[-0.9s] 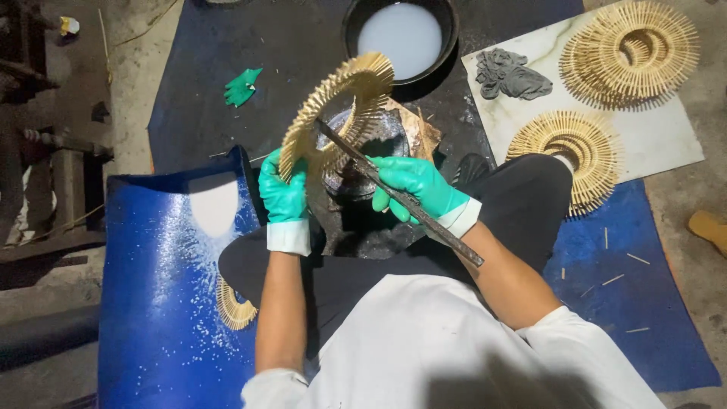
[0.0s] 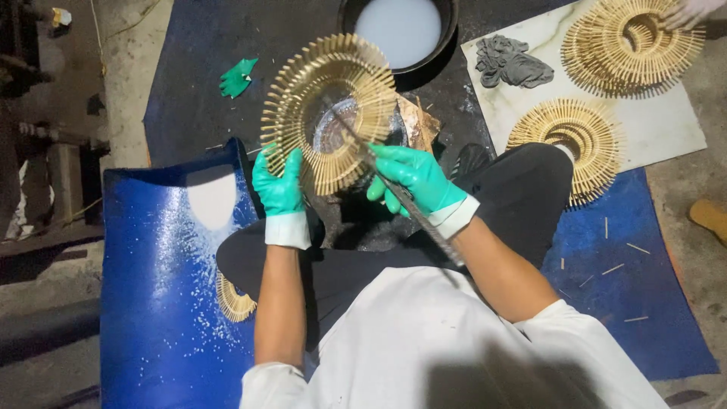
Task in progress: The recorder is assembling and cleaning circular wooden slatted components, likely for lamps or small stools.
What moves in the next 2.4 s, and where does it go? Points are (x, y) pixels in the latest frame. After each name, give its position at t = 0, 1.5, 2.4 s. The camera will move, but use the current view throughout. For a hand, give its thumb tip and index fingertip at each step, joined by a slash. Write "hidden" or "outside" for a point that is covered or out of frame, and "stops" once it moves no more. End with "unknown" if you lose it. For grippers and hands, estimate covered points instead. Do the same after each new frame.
circular wooden slatted ring: (329, 114) (339, 95) (313, 91)
long dark metal rod: (398, 191) (399, 193) (420, 180)
left hand: (298, 153)/(283, 144) (302, 150)/(286, 134) (280, 148)/(264, 137)
right hand: (380, 164)/(366, 153) (381, 171)/(362, 159) (400, 148)/(385, 133)

